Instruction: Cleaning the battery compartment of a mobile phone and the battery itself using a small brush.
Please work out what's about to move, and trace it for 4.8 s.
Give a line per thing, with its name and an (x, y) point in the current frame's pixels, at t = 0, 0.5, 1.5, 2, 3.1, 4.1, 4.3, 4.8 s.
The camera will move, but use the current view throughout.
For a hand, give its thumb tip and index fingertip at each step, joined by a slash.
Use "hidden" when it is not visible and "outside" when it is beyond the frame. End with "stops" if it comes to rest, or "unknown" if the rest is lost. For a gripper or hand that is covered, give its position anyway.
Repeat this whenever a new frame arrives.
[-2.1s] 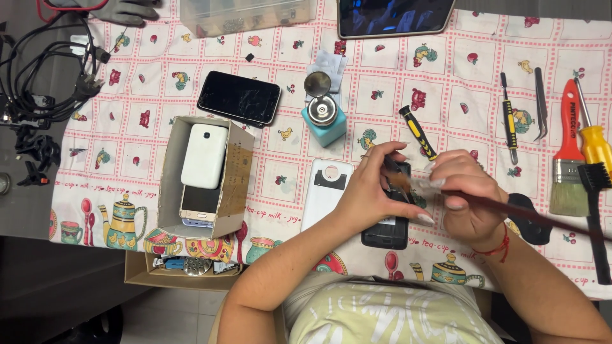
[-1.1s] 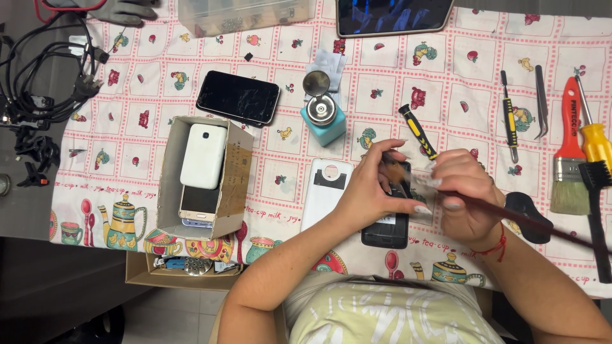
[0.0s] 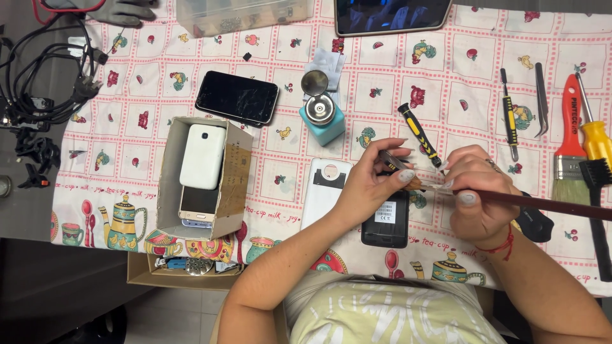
long dark red paintbrush: (512, 200) (506, 205) (499, 211) (486, 220) (491, 197) (502, 174) (506, 169) (503, 163)
black phone battery: (399, 169) (395, 161) (405, 157) (401, 150) (403, 155) (395, 147) (397, 149) (392, 144)
left hand: (406, 173)/(402, 144) (388, 158)/(401, 140) (380, 149)/(420, 159) (374, 143)/(421, 154) (377, 146)/(423, 159) (369, 139)/(417, 149) (371, 139)/(419, 149) (365, 137)/(412, 145)
right hand: (469, 191)/(460, 186) (450, 189)/(445, 177) (450, 186)/(449, 170) (435, 174)/(427, 159) (430, 161)/(424, 153) (445, 151)/(436, 154) (456, 145)/(444, 149) (453, 148)/(439, 149)

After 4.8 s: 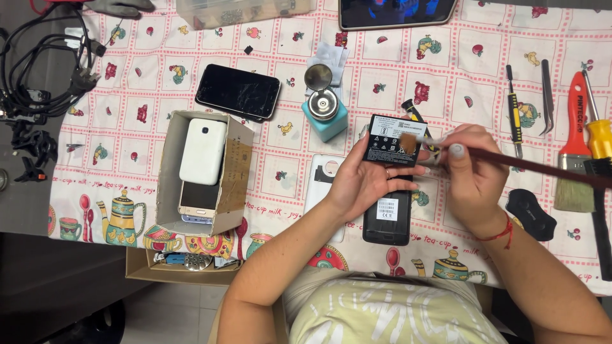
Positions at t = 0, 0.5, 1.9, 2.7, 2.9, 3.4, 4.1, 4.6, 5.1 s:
long dark red paintbrush: (509, 161) (504, 159) (508, 189) (488, 188) (481, 191) (518, 178) (488, 171) (489, 99) (468, 112)
black phone battery: (395, 140) (389, 138) (397, 145) (403, 149) (402, 149) (401, 148) (402, 149) (381, 131) (375, 128)
left hand: (368, 133)/(415, 141) (361, 132)/(409, 135) (370, 135)/(419, 142) (377, 140)/(424, 153) (371, 136)/(420, 152) (369, 135)/(423, 149) (374, 136)/(421, 148) (351, 125)/(403, 126) (349, 123)/(396, 123)
right hand: (458, 144)/(443, 146) (443, 155)/(435, 158) (460, 169)/(457, 176) (443, 174)/(434, 162) (427, 172)/(421, 163) (456, 158)/(456, 172) (436, 151)/(428, 145) (462, 108)/(469, 135) (458, 123)/(481, 134)

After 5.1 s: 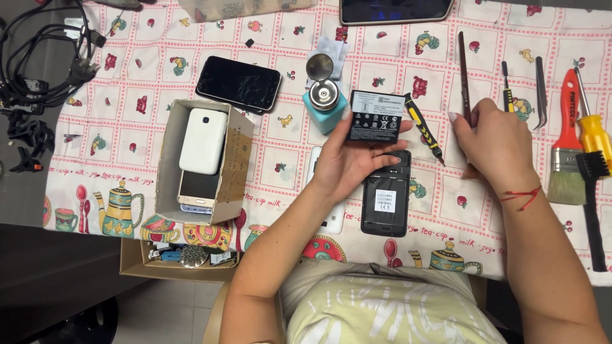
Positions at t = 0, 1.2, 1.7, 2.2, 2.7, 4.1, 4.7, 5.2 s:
black phone battery: (375, 118) (406, 157) (388, 139) (396, 132) (412, 136) (397, 157) (406, 212) (388, 213)
left hand: (350, 112)/(396, 113) (404, 169)/(415, 141) (402, 155)/(402, 146) (396, 149)/(395, 148) (407, 166)/(400, 116) (377, 130)/(382, 116) (376, 135)/(385, 126) (379, 137)/(387, 130)
right hand: (456, 116)/(477, 127) (445, 109)/(451, 122) (411, 147)/(411, 117) (400, 169)/(405, 111) (403, 170)/(416, 109) (402, 185)/(398, 142) (421, 240)/(399, 197) (398, 243)/(378, 203)

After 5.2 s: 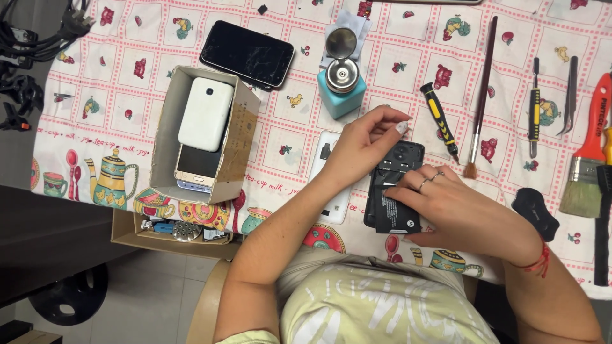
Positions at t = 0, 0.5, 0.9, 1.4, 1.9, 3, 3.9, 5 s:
black phone battery: (397, 209) (392, 204) (391, 200) (392, 199) (390, 196) (388, 203) (411, 216) (409, 217)
black phone without back cover: (393, 183) (393, 183) (393, 183) (393, 183) (393, 183) (393, 183) (410, 203) (409, 212)
left hand: (400, 128)/(408, 121) (400, 135)/(409, 125) (403, 133)/(408, 127) (401, 134)/(406, 121) (396, 131)/(398, 115) (395, 131)/(399, 119) (403, 236)/(388, 178) (388, 222)/(412, 214)
right hand: (404, 240)/(388, 198) (398, 240)/(387, 185) (395, 231)/(388, 182) (392, 227)/(394, 152) (383, 229)/(386, 150) (383, 223)/(376, 165) (449, 184)/(440, 170) (432, 241)/(419, 208)

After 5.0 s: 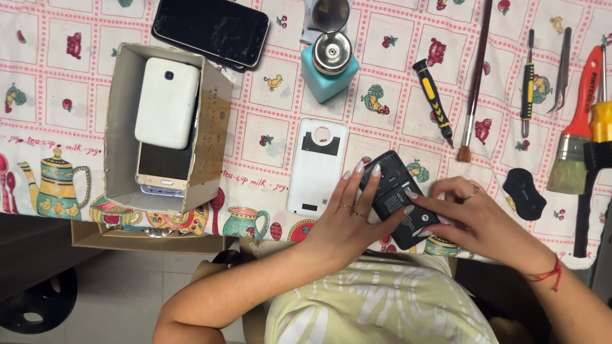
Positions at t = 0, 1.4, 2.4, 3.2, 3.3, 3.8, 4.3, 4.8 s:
black phone battery: (404, 208) (414, 215) (410, 216) (407, 213) (409, 212) (413, 215) stops
left hand: (382, 215)/(409, 207) (389, 232)/(396, 211) (390, 236)/(401, 215) (390, 240)/(397, 213) (390, 238)/(396, 212) (386, 234)/(399, 212) stops
right hand: (428, 232)/(413, 198) (425, 248)/(422, 218) (427, 249)/(422, 222) (424, 250)/(428, 216) (425, 250)/(430, 219) (424, 250)/(443, 213) (429, 248)/(442, 217) (428, 249)/(427, 219)

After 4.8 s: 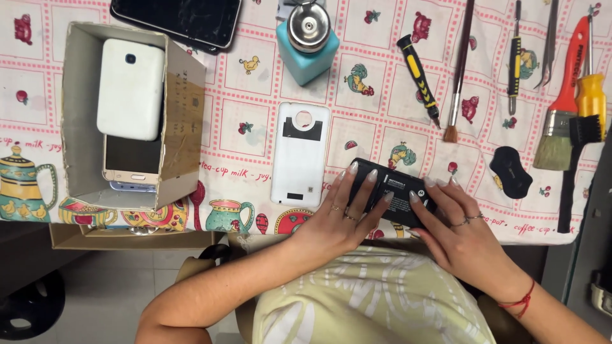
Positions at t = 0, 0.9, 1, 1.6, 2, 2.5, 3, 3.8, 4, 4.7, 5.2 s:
long dark red paintbrush: (463, 54) (463, 54) (463, 54) (463, 54) (463, 54) (463, 54) (467, 43) (519, 149) (502, 149) (506, 155) (498, 160)
black phone without back cover: (391, 193) (395, 195) (394, 193) (393, 202) (391, 204) (405, 187) (403, 145) (389, 139) (381, 132) stops
left hand: (377, 222)/(389, 198) (377, 217)/(392, 201) (377, 247)/(392, 201) (380, 228)/(394, 167) (376, 232)/(388, 181) (387, 198)/(382, 190) (380, 169)/(379, 158) (374, 161)/(379, 140) (370, 159)/(373, 140) stops
right hand: (416, 233)/(413, 203) (427, 234)/(400, 219) (418, 236)/(399, 215) (420, 237)/(444, 216) (412, 223)/(439, 180) (464, 168)/(474, 143) (472, 67)/(478, 72) (443, 118)/(439, 123) (399, 158)/(392, 165) (392, 154)/(387, 156) (381, 176)/(372, 176)

